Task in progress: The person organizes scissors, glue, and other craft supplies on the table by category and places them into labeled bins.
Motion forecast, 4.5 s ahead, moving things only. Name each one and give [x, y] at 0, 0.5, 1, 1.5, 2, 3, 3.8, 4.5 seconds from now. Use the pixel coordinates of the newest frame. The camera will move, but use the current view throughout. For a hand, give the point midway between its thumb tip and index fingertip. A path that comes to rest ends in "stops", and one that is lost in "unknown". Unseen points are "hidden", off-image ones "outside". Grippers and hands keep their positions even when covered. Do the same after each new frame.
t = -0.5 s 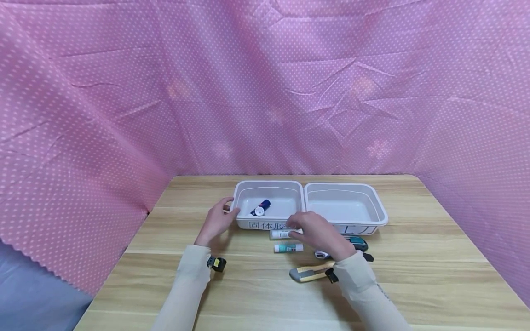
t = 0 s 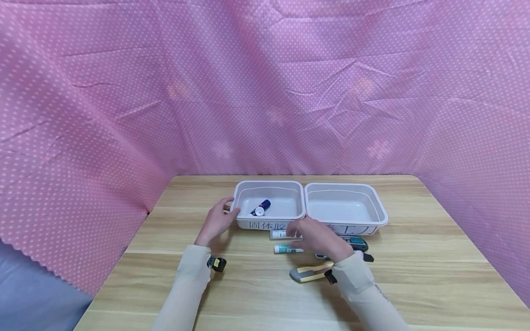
green and white glue stick: [288, 249] [288, 249] [288, 247] [287, 247] [287, 248] [286, 242] [282, 238] [288, 215]
left hand: [233, 202] [233, 202] [233, 203] [233, 203] [233, 203] [233, 203] [244, 202] [242, 202]
right hand: [284, 242] [285, 246] [285, 247] [285, 249] [286, 249] [284, 243] [284, 239] [288, 218]

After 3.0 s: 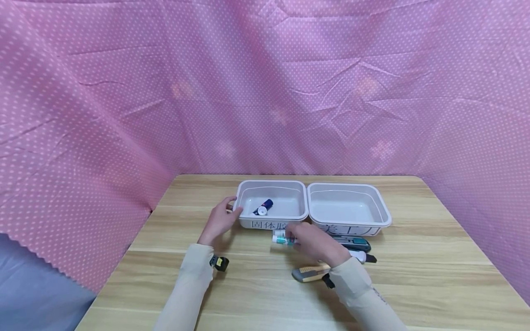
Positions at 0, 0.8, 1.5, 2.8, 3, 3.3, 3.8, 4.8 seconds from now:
green and white glue stick: [289, 241] [286, 236] [291, 213] [295, 208] [295, 209] [294, 210] [292, 213] [292, 215]
left hand: [236, 201] [247, 201] [245, 201] stops
right hand: [286, 242] [286, 239] [290, 218] [294, 213] [293, 215] [294, 215] [293, 218] [289, 217]

